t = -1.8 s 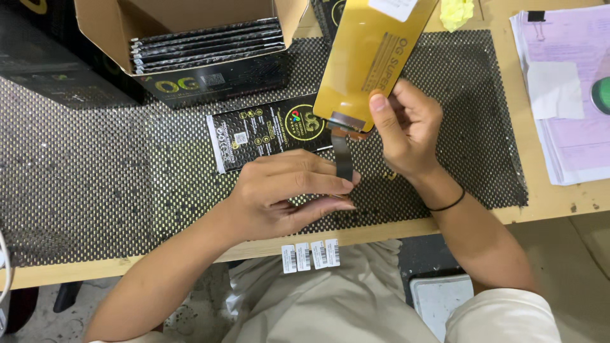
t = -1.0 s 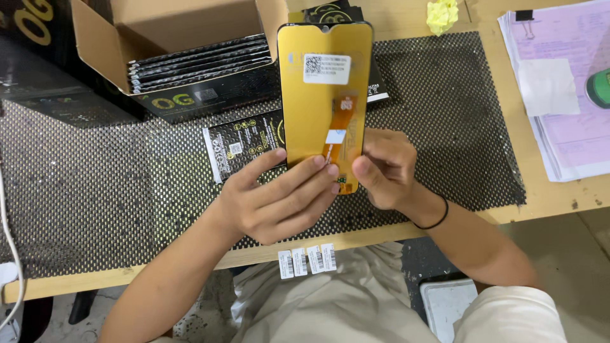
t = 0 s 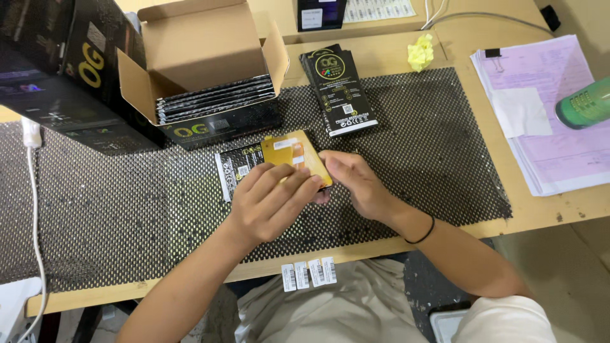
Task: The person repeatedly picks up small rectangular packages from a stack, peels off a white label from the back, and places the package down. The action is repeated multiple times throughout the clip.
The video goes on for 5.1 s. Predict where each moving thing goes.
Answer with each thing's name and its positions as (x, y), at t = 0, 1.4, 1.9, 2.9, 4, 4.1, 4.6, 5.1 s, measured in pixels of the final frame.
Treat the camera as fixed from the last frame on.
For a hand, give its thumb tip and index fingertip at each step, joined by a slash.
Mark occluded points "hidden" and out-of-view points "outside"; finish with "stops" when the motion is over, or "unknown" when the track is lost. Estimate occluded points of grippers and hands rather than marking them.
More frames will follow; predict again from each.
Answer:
phone screen panel with gold back: (296, 162) (306, 110) (268, 77) (307, 96) (329, 171) (328, 171) (318, 166) (317, 167)
clear printed protective film: hidden (301, 130) (319, 150) (329, 166) (336, 148) (333, 146) (322, 151) (317, 151)
left hand: (323, 186)/(321, 178) (306, 155)/(292, 133) (278, 150)/(238, 104) (290, 171)/(270, 117) (306, 163)/(322, 149) (293, 155)/(313, 145) (278, 143)/(301, 136) (275, 143)/(294, 140)
right hand: (328, 159)/(310, 181) (312, 162)/(314, 163) (387, 122)/(386, 123) (392, 128)/(393, 128) (376, 105)/(374, 115) (376, 107)/(378, 117) (385, 118)/(389, 129) (380, 124)/(385, 131)

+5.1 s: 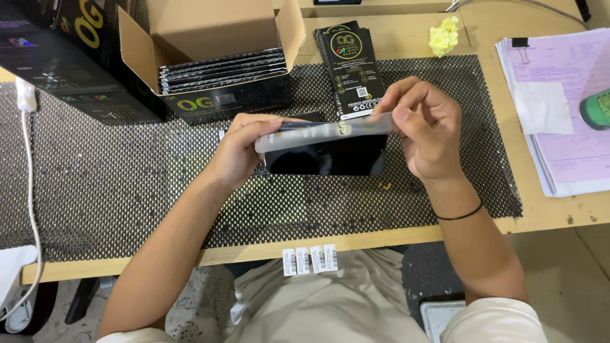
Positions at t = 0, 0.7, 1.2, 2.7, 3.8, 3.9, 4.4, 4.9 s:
phone screen panel with gold back: (326, 150) (333, 156) (325, 100) (341, 140) (262, 116) (269, 115) (301, 98) (314, 108)
clear printed protective film: (327, 132) (338, 136) (328, 97) hidden hidden hidden hidden hidden
small white barcode label: (331, 257) (331, 257) (331, 257) (331, 257) (324, 254) (322, 251) (356, 109) (337, 105)
left hand: (283, 121)/(304, 119) (292, 129)/(315, 123) (273, 109)/(298, 95) (312, 137)/(342, 144) (278, 131)/(267, 109) (281, 131)/(267, 104) (313, 155)/(285, 78) (321, 169)/(297, 88)
right hand: (398, 108)/(402, 116) (412, 103)/(416, 116) (435, 65)/(432, 66) (371, 119)/(375, 110) (331, 254)/(332, 240) (322, 247)/(304, 243) (345, 132)/(374, 130) (322, 142)/(321, 127)

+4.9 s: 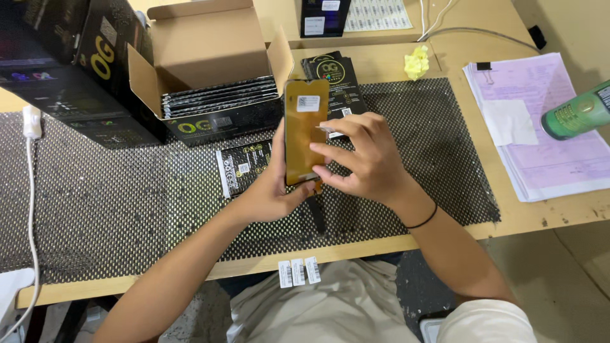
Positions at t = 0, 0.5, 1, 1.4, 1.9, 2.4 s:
phone screen panel with gold back: (306, 131) (304, 130) (301, 125) (306, 141) (305, 143) (300, 157)
small white barcode label: (326, 128) (315, 133) (320, 126) (331, 131) (336, 128) (306, 173)
left hand: (315, 186)/(291, 114) (308, 181)/(294, 115) (302, 162)/(292, 111) (309, 174)/(298, 124) (308, 156)/(302, 127) (282, 140)/(292, 139)
right hand: (314, 162)/(313, 148) (310, 162)/(304, 147) (313, 167)/(311, 148) (322, 153)/(324, 151) (330, 162)/(338, 135) (306, 171)/(300, 159)

